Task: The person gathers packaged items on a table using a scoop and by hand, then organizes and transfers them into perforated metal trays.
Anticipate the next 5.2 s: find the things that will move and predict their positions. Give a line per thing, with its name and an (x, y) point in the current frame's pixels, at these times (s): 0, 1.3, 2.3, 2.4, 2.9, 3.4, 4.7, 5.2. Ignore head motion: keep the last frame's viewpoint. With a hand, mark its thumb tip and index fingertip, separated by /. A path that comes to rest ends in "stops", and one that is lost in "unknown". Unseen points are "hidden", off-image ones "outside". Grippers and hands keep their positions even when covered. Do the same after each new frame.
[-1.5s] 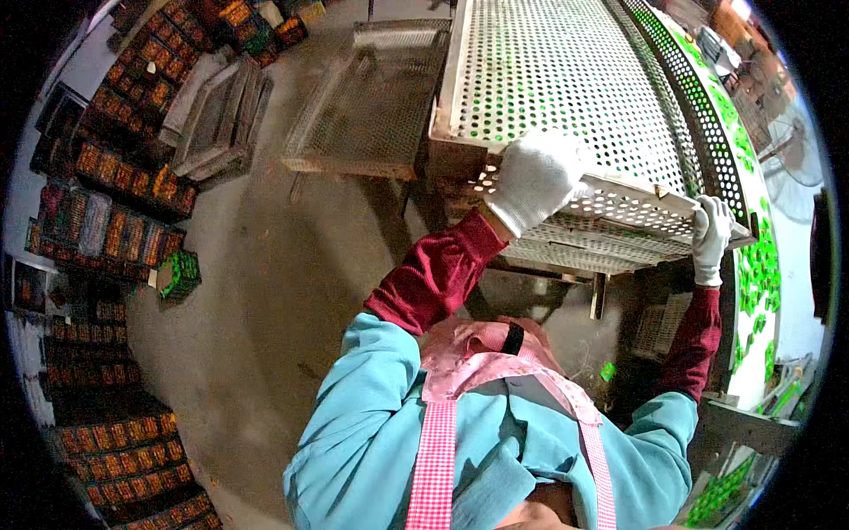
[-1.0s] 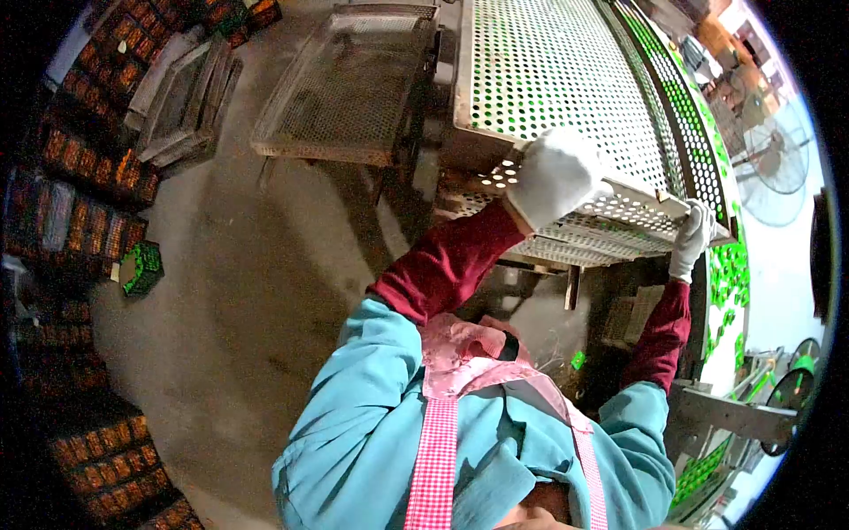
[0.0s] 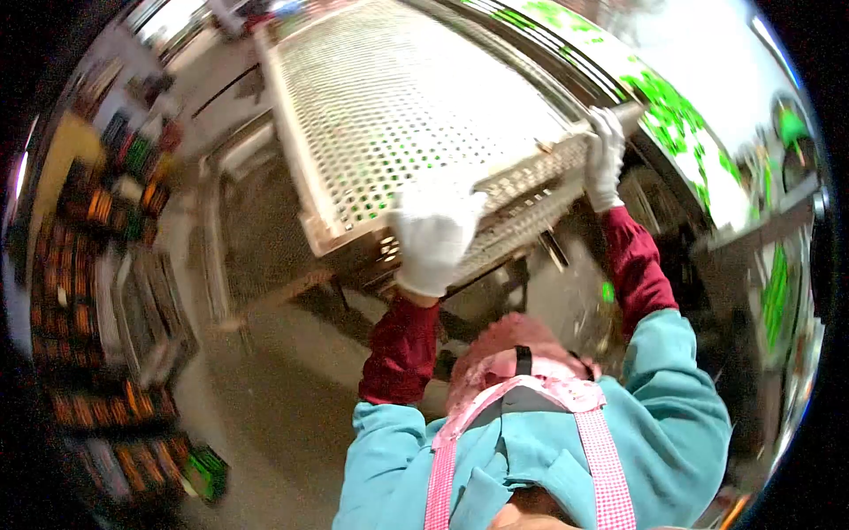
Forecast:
perforated metal tray: (418, 113) (409, 71) (398, 54) stops
dark green plastic scoop: hidden (591, 96) (569, 95) (565, 101) (583, 55) (688, 128) (719, 144) (726, 157)
left hand: (476, 196)/(460, 180) (435, 170)/(414, 182) (517, 211)/(504, 215) (554, 204)/(546, 207) (590, 97)/(586, 97) (622, 93)/(621, 87) (605, 81)/(606, 71) (608, 80)/(605, 72)
right hand: (590, 131)/(591, 113) (642, 267)/(639, 269) (582, 100)/(580, 102) (576, 102)/(575, 105) (610, 76)/(609, 75) (674, 138)/(676, 148) (715, 156)/(721, 166) (721, 166)/(726, 177)

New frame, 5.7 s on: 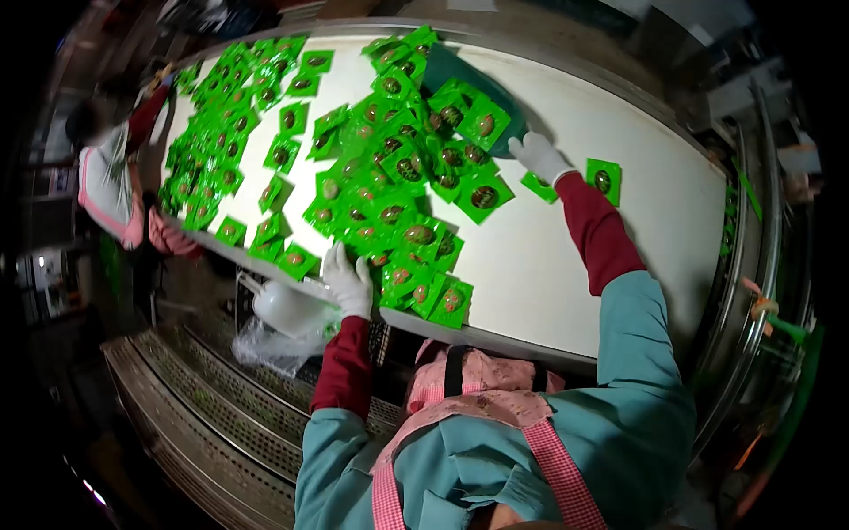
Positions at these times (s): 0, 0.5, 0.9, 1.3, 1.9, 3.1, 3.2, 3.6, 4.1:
dark green plastic scoop: (475, 103) (409, 214) (559, 291) (405, 276) (414, 271) outside outside outside (253, 508)
bunch of green packets: hidden (405, 235) (412, 230) (427, 223) (414, 222) outside outside outside outside
left hand: (362, 259)/(339, 244) (359, 258)/(324, 245) (347, 228)/(321, 202) (374, 220)/(345, 203) (372, 201)/(346, 178) outside outside outside outside
right hand: (508, 140)/(523, 150) (474, 258)/(481, 237) (599, 332)/(598, 339) (421, 274)/(425, 281) (425, 272)/(427, 284) outside outside outside (321, 503)/(299, 484)

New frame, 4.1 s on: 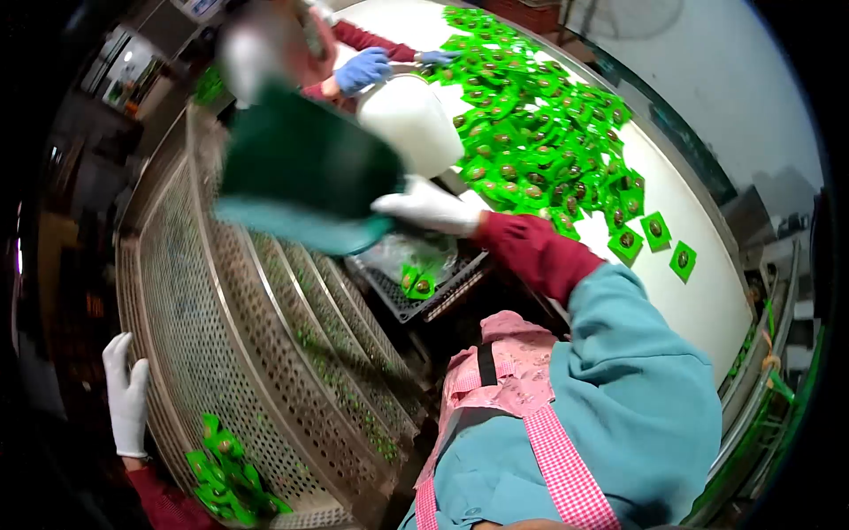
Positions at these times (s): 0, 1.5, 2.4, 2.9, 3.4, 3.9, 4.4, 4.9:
dark green plastic scoop: (308, 172) (645, 232) (545, 203) (576, 190) (488, 207) (251, 465) (224, 486) (554, 206)
bunch of green packets: (544, 185) (536, 185) (540, 179) (566, 155) (418, 113) (229, 471) (337, 507) (337, 507)
left hand: (138, 368)/(127, 338) (488, 143)/(468, 123) (532, 151)/(517, 139) (555, 122)/(541, 103) (343, 63)/(291, 55) (213, 485)/(202, 478) outside (388, 295)/(385, 267)
right hand: (378, 202)/(366, 190) (668, 263)/(666, 271) (558, 208)/(556, 216) (593, 200)/(591, 210) (524, 191)/(528, 217) (260, 468)/(253, 454) (278, 456)/(228, 438) (594, 242)/(582, 244)

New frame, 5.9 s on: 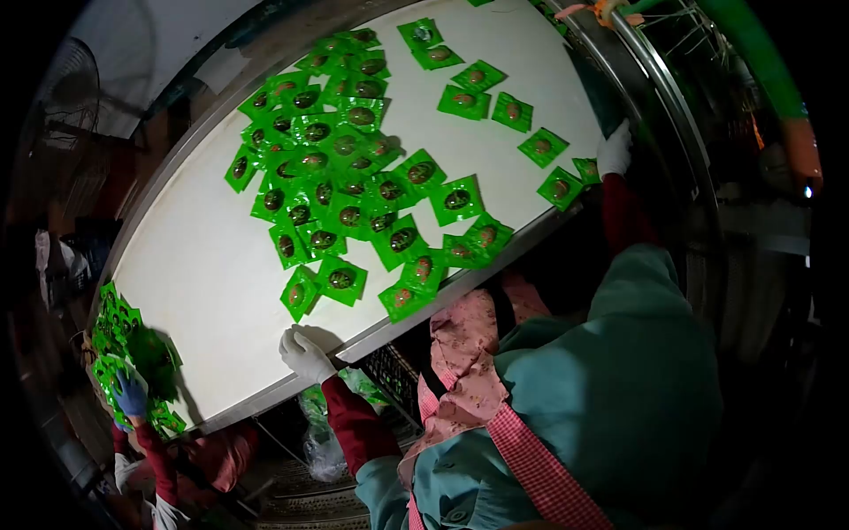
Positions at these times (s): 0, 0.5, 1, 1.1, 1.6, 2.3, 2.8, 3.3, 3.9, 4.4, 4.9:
dark green plastic scoop: (597, 86) (515, 125) (366, 201) (393, 160) (366, 28) (320, 236) (542, 174) (361, 276) (363, 296) (331, 338) (344, 344)
bunch of green packets: (358, 199) (358, 199) (348, 263) (340, 247) (334, 247) (352, 284) (363, 273) (325, 275) (318, 284) (278, 345) (292, 344)
left hand: (297, 333)/(289, 331) (307, 326)/(300, 324) (305, 330)/(296, 328) (304, 332)/(296, 330) (302, 331)/(290, 331) (299, 329)/(269, 337) (305, 289)/(268, 292) (280, 269)/(252, 271) (268, 282)/(246, 285) (224, 344)/(187, 344) (238, 340)/(210, 341)
right hand: (605, 134)/(628, 121) (535, 174)/(556, 148) (419, 231)/(431, 187) (433, 182)/(449, 147) (402, 43)/(411, 49) (377, 200)/(345, 176) (587, 155)/(588, 155) (368, 272)/(378, 277) (370, 286)/(362, 286) (337, 330)/(326, 326) (353, 335)/(345, 331)

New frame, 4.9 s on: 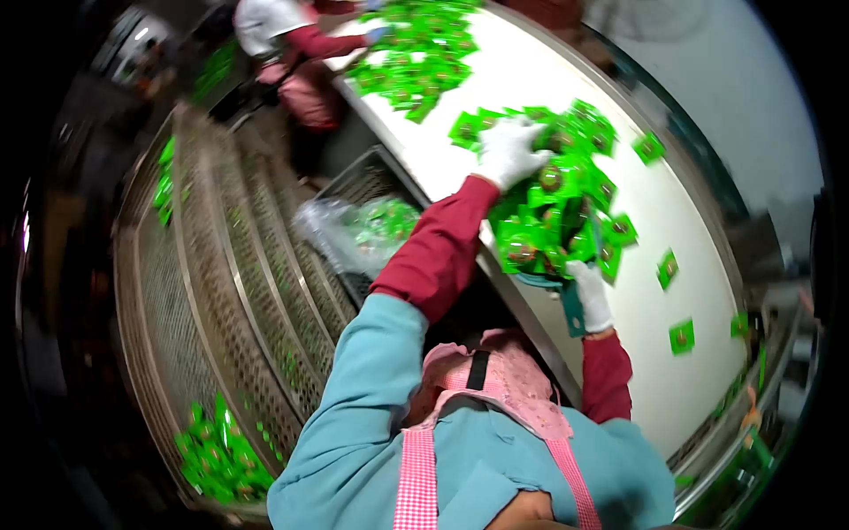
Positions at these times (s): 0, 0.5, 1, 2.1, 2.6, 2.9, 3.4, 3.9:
dark green plastic scoop: (553, 252) (272, 234) (177, 428) (309, 226) (727, 305) (668, 289) (653, 197) (607, 115)
bunch of green packets: (547, 205) (201, 219) (190, 446) (276, 502) stops
left hand: (549, 157)/(540, 128) (176, 104)/(158, 86) (161, 452)/(146, 442) (221, 439)/(215, 415) (401, 214)/(399, 190) (475, 196)/(459, 172) stops
right hand: (569, 260)/(563, 253) (298, 194)/(301, 212) (184, 431)/(176, 421) (368, 261)/(370, 267) (701, 334)/(721, 344) (648, 340)/(667, 329) (648, 239)/(667, 231) (619, 152)/(618, 162)

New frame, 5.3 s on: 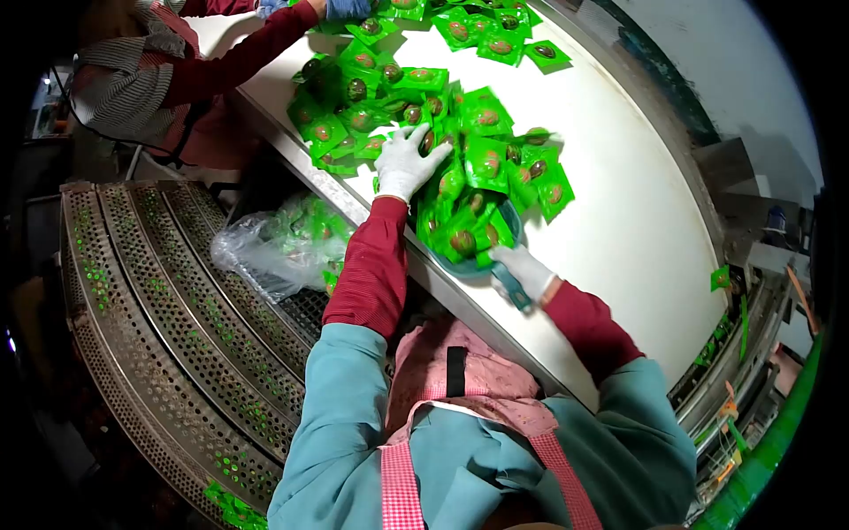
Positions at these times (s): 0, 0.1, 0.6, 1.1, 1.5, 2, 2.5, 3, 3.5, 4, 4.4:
dark green plastic scoop: (474, 236) (457, 217) (491, 229) (350, 506) outside outside outside (473, 222) (694, 206) (627, 57) (568, 72)
bunch of green packets: (467, 199) (450, 190) (480, 193) (284, 437) outside outside outside outside outside hidden hidden
pile of green packets: (491, 29) (491, 29) (491, 29) (491, 29) (491, 29) (491, 29) (491, 29) (491, 29) (491, 29) (574, 31) (537, 96)
left hand: (449, 150)/(425, 126) (446, 143)/(418, 118) (487, 148)/(468, 111) (163, 463)/(49, 334) outside outside outside (202, 525)/(172, 503) (429, 240)/(418, 203) (444, 197)/(423, 176) (447, 194)/(422, 170)
right hand: (492, 249)/(491, 264) (475, 232)/(473, 241) (510, 259)/(503, 268) (436, 511)/(457, 500) outside outside outside (536, 263)/(533, 264) (685, 256)/(702, 248) (639, 101)/(656, 86) (597, 120)/(610, 94)

